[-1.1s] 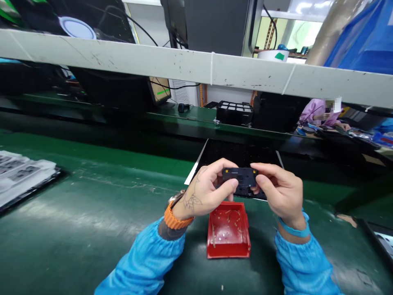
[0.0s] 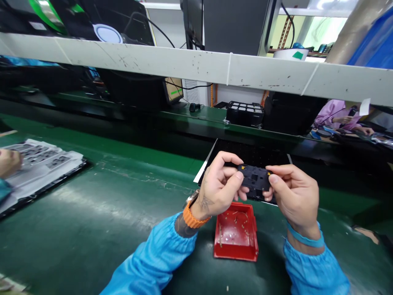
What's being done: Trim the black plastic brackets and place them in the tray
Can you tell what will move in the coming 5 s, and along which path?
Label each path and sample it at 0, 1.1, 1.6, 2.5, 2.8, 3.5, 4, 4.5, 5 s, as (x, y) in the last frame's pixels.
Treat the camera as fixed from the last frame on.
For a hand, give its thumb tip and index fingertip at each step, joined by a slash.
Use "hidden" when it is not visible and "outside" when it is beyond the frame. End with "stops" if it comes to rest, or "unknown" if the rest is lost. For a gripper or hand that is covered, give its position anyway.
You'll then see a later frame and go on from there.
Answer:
black plastic bracket: (254, 178) (261, 198) (256, 210) (250, 218) (253, 206) (255, 175) (255, 179) stops
left hand: (245, 171)/(238, 166) (254, 186)/(252, 193) (258, 194)/(252, 202) (255, 201)/(248, 207) (252, 190)/(247, 199) (249, 172)/(250, 165) (252, 173)/(247, 175) (255, 173)/(249, 173) (251, 171)/(245, 172)
right hand: (266, 173)/(264, 171) (261, 182)/(260, 188) (262, 194)/(261, 200) (258, 203)/(260, 207) (257, 188)/(256, 197) (254, 178)/(253, 173) (255, 180)/(250, 175) (254, 179)/(250, 172) (254, 179)/(250, 170)

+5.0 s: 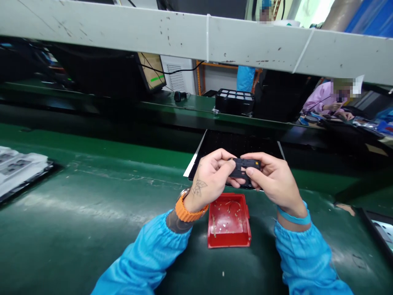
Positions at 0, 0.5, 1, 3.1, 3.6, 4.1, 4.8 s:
black plastic bracket: (244, 168) (246, 166) (244, 168) (239, 170) (243, 162) (241, 158) (239, 158)
left hand: (242, 162)/(235, 163) (244, 167)/(247, 159) (242, 170)/(248, 162) (241, 167)/(244, 160) (251, 171)/(252, 159) (235, 160)/(240, 147) (231, 158)/(230, 147)
right hand: (245, 169)/(241, 160) (251, 160)/(252, 166) (251, 159)/(252, 169) unknown

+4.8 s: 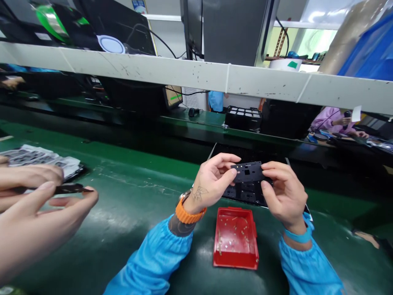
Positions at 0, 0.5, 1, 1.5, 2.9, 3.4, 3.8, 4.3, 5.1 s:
black plastic bracket: (247, 172) (251, 180) (249, 187) (251, 188) (250, 189) (249, 188) (248, 186) (250, 178) (253, 181)
left hand: (240, 172)/(240, 162) (238, 175)/(244, 168) (243, 177)/(239, 166) (245, 178)/(239, 167) (240, 182)/(244, 170) (240, 181)/(242, 168) (241, 178)/(237, 167) (244, 173)/(237, 164) (250, 175)/(241, 172)
right hand: (263, 181)/(262, 175) (261, 175)/(258, 175) (256, 180)/(258, 175) (258, 178)/(259, 174) (257, 181)/(259, 186) (256, 183)/(258, 180) (256, 181)/(258, 179) (259, 176)/(260, 166) (262, 178)/(262, 170)

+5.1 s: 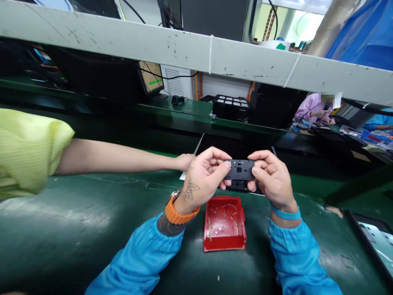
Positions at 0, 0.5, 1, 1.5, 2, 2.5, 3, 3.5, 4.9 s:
black plastic bracket: (240, 170) (240, 173) (239, 177) (240, 176) (235, 166) (242, 165) (240, 166) (238, 168) hidden
left hand: (237, 164)/(228, 161) (231, 168)/(232, 167) (231, 169)/(234, 168) (231, 168)/(232, 166) (232, 160)/(227, 155) (238, 169)/(235, 164) (236, 168)/(235, 164) (232, 168)/(235, 166) unknown
right hand: (250, 166)/(249, 159) (250, 165)/(249, 167) (244, 167)/(248, 172) (248, 165)/(247, 170) (245, 175)/(242, 162) (247, 164)/(249, 160) (247, 161)/(246, 160) (247, 160)/(245, 164) unknown

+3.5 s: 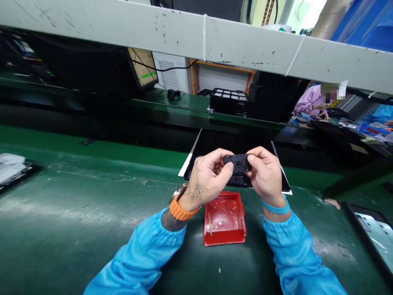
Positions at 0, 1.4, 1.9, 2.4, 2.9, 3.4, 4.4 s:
black plastic bracket: (238, 163) hidden hidden (233, 162) (231, 161) (236, 169) (237, 172)

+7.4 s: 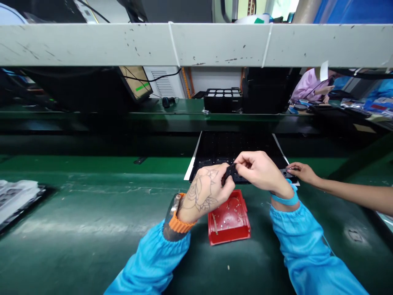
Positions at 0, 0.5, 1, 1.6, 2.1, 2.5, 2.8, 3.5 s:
black plastic bracket: (230, 171) (224, 167) (216, 156) (225, 162) (229, 166) (230, 166) (228, 166) (230, 170)
left hand: (227, 175)/(229, 178) (225, 170)/(223, 177) (223, 161)/(222, 162) (225, 166)/(224, 167) (226, 170)/(229, 170) (227, 171)/(230, 172) (226, 173)/(226, 175) (227, 175)/(226, 180)
right hand: (238, 167)/(237, 172) (233, 162)/(228, 166) (230, 155)/(225, 157) (232, 158)/(232, 161) (235, 160)/(234, 165) (235, 161)/(234, 166) (235, 160)/(235, 167) (236, 165)/(236, 170)

